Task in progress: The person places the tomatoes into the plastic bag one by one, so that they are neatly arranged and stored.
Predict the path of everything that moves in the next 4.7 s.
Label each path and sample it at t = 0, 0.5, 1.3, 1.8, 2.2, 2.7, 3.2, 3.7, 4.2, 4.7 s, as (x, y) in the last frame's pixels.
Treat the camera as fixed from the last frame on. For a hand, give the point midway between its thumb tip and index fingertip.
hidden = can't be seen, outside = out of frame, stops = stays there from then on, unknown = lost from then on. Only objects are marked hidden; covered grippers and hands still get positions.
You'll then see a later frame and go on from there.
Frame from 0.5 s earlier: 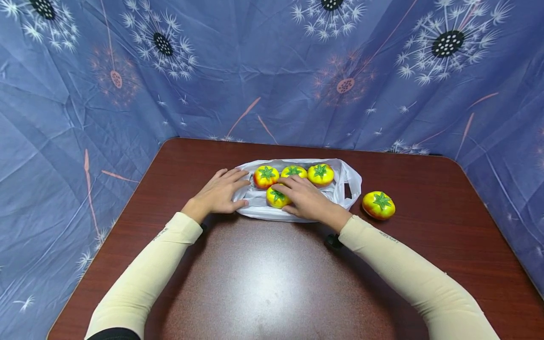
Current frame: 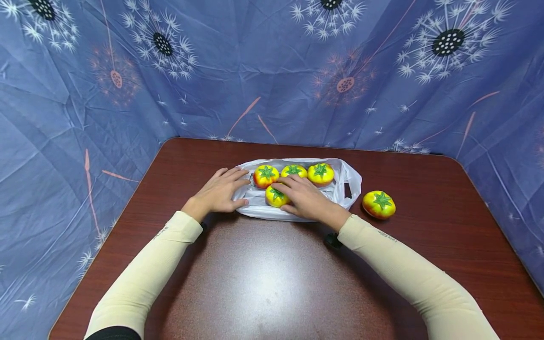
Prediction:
right hand: (280, 198) (281, 197) (324, 203) (376, 196) (397, 200) (393, 203) (383, 199) stops

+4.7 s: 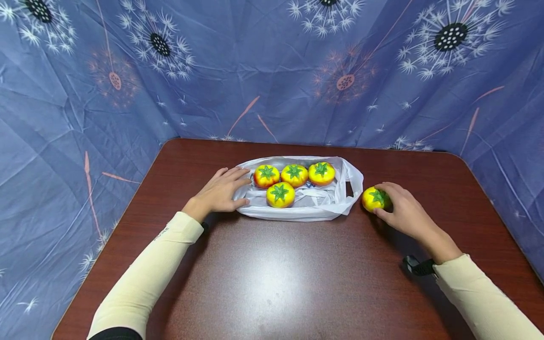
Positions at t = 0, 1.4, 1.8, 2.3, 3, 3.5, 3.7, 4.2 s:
yellow-red tomato with green stem: (376, 199) (373, 198) (373, 199) (376, 195) (376, 187) (375, 182) (372, 180) (358, 179)
right hand: (381, 199) (378, 198) (378, 198) (381, 194) (381, 188) (379, 184) (376, 182) (362, 180)

